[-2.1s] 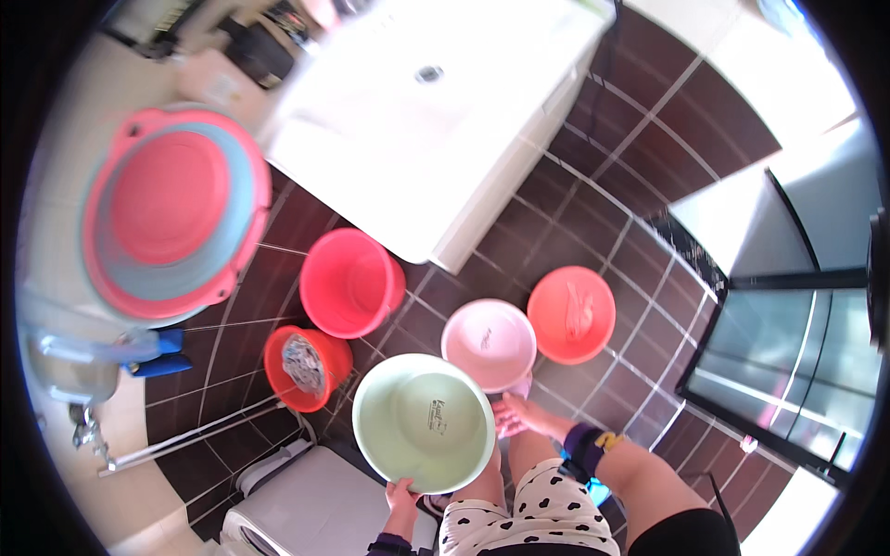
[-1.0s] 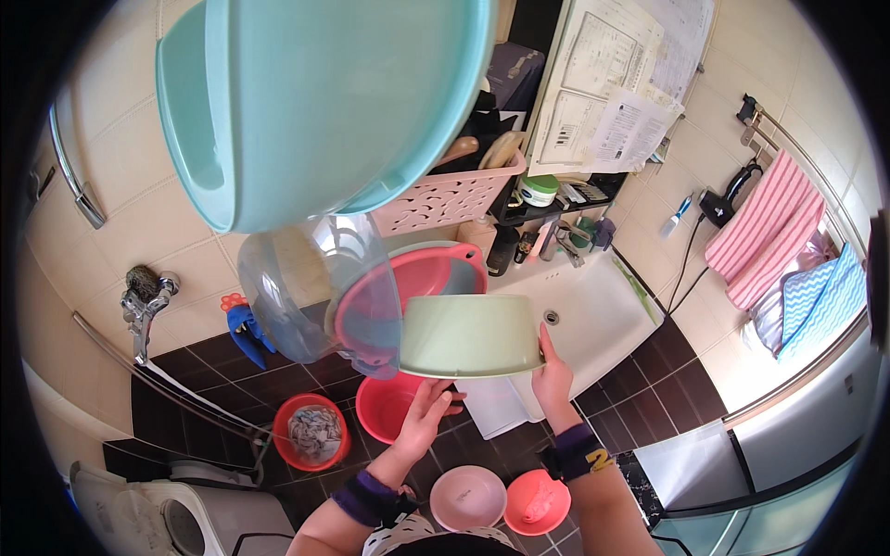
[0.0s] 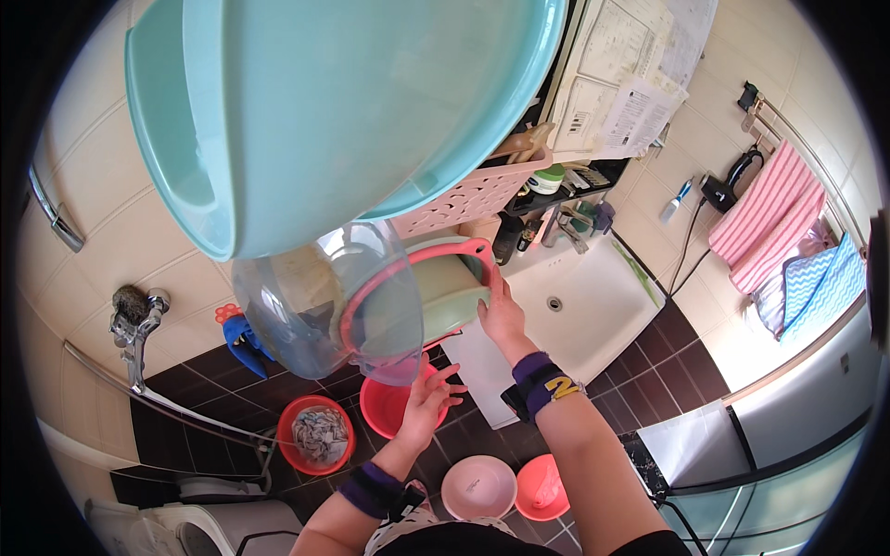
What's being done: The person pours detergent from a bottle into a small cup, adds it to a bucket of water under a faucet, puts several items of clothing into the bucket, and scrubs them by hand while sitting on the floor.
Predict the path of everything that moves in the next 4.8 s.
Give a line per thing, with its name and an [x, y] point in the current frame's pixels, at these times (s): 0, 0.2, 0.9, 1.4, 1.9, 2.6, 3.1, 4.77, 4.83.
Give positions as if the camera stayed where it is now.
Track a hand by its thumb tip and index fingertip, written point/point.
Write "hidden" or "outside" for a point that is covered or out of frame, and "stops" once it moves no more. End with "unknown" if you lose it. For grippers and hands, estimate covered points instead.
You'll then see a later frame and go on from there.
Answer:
left hand: [444, 387]/[429, 355] [445, 394]/[429, 362] [430, 456]/[415, 435] outside outside outside outside outside outside
right hand: [482, 306]/[498, 269] [482, 316]/[497, 278] [489, 407]/[492, 374] [459, 487]/[449, 464] outside outside outside outside outside

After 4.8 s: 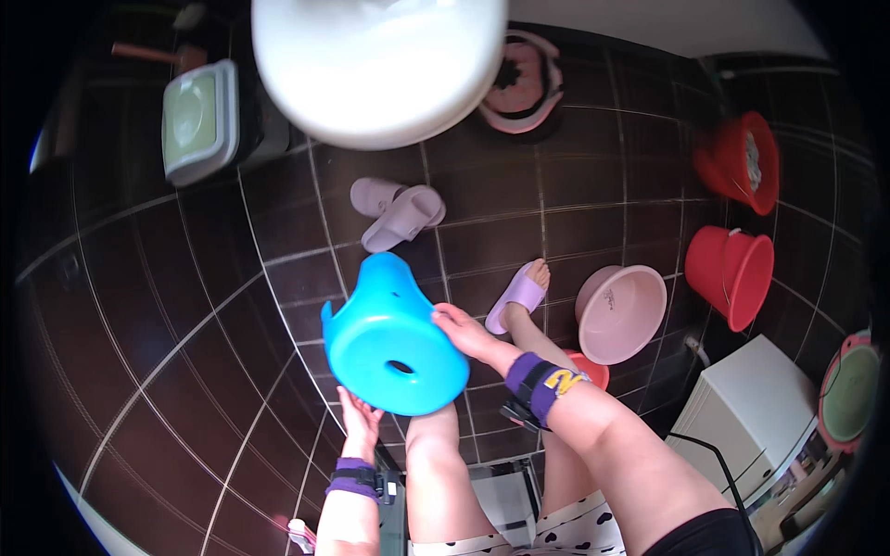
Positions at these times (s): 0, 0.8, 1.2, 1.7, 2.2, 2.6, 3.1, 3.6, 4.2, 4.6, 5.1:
blue plastic stool: [394, 347] [514, 242] [533, 237] [535, 254] stops
left hand: [341, 385]/[359, 377] [448, 249]/[458, 260] [462, 293]/[467, 308] [600, 346]/[582, 352] [688, 436]/[662, 425] [686, 488]/[672, 480] [740, 506]/[730, 496] [755, 523]/[753, 516] [736, 548]/[743, 541] [731, 551]/[736, 544] outside
right hand: [437, 316]/[436, 309] [561, 212]/[548, 222] [569, 257]/[557, 263] [655, 376]/[641, 371] [603, 496]/[595, 489] [602, 532]/[600, 525] [674, 536]/[674, 529] [728, 534]/[725, 538] [730, 544]/[721, 555] [729, 546]/[723, 551] outside

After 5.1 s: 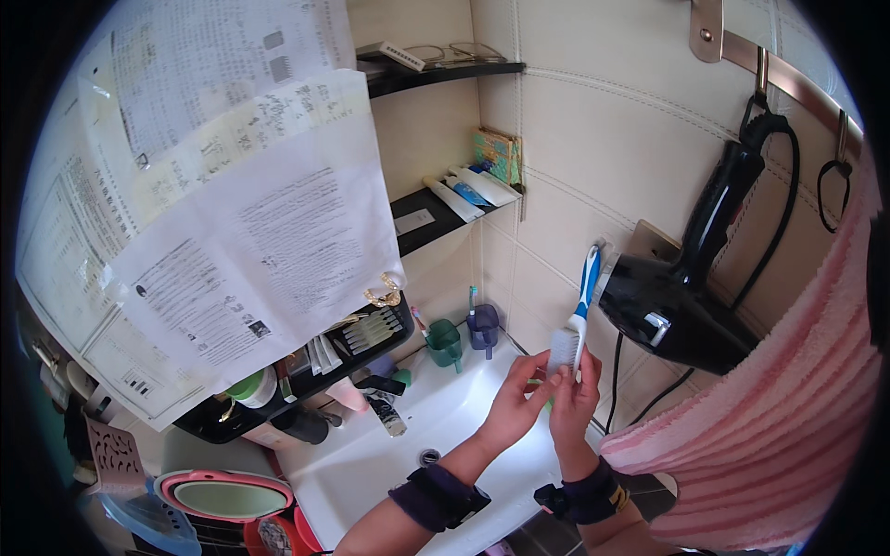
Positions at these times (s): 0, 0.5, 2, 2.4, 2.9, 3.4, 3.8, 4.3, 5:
blue and white scrub brush: [577, 317] [582, 325] [563, 325] [524, 340] outside hidden hidden hidden outside
left hand: [556, 381]/[553, 355] [561, 396]/[554, 353] [556, 422]/[550, 368] [526, 437]/[518, 392] outside outside unknown
right hand: [562, 371]/[577, 345] [573, 374]/[580, 351] [586, 372]/[577, 342] [546, 386]/[539, 357] [416, 552]/[400, 531] outside unknown

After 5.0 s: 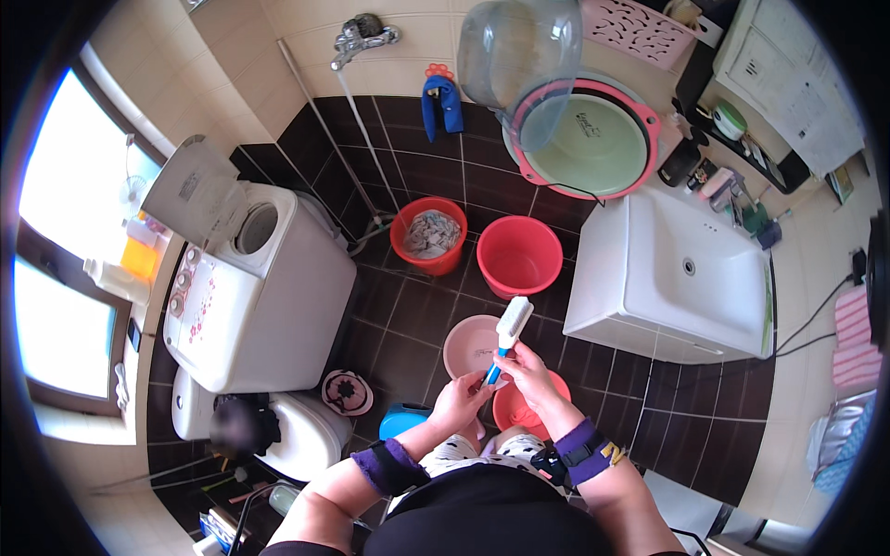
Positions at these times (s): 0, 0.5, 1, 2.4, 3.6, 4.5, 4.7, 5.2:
blue and white scrub brush: [506, 341] [484, 370] [483, 361] [360, 408] hidden hidden hidden hidden
left hand: [492, 391]/[487, 380] [445, 391]/[451, 386] [397, 325]/[405, 327] [363, 417]/[367, 414] [347, 325]/[351, 324] [344, 75]/[347, 59] stops
right hand: [498, 360]/[497, 345] [479, 377]/[475, 375] [467, 358]/[470, 361] [376, 406]/[376, 405] [429, 330]/[428, 329] [360, 50]/[363, 33] [361, 39]/[362, 21] [363, 58]/[361, 31]

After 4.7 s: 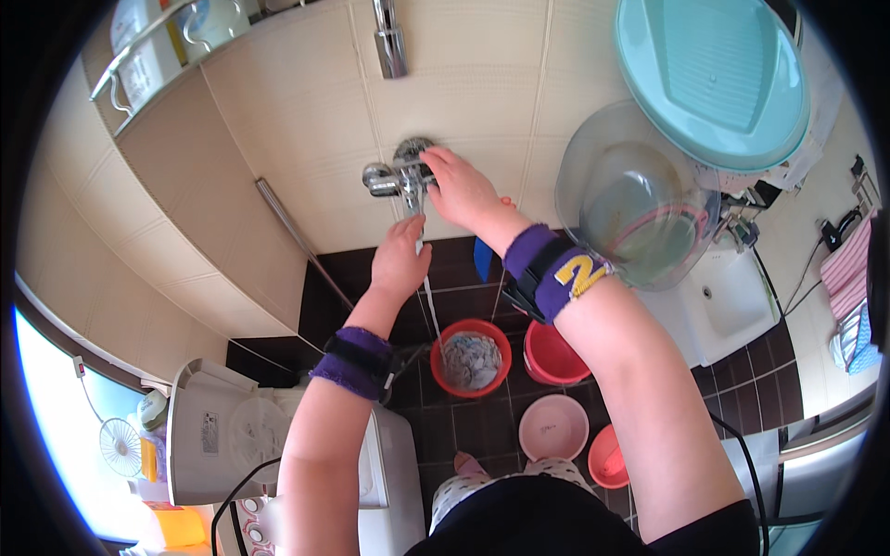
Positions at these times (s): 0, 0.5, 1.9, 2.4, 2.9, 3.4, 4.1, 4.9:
orange-red bucket of clothes: [471, 359] [471, 359] [471, 359] [468, 370] [488, 431] [497, 444] stops
pink-red bucket with handle: [555, 354] [555, 354] [555, 354] [555, 354] [555, 354] [555, 354] [539, 352] [472, 361]
left hand: [422, 250]/[417, 220] [419, 253]/[418, 223] [458, 410]/[450, 412] [459, 411]/[459, 408] [486, 477]/[484, 473] [513, 473]/[516, 476] [515, 403]/[512, 398] [471, 404]/[459, 402]
right hand: [431, 187]/[422, 157] [441, 217]/[431, 176] [487, 398]/[489, 395] [486, 402]/[486, 399] [513, 463]/[512, 461] [556, 435]/[553, 438] [552, 390]/[555, 387] [492, 391]/[498, 388]

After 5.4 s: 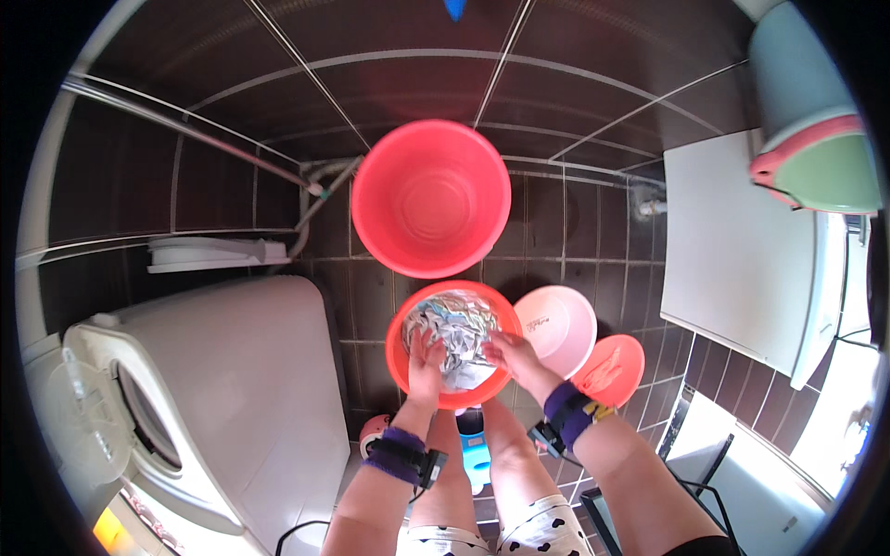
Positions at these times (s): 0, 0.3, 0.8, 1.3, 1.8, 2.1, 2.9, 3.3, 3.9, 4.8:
left hand: [437, 345]/[416, 327] [417, 387]/[387, 353] unknown
right hand: [491, 334]/[486, 333] [475, 369]/[462, 364] unknown

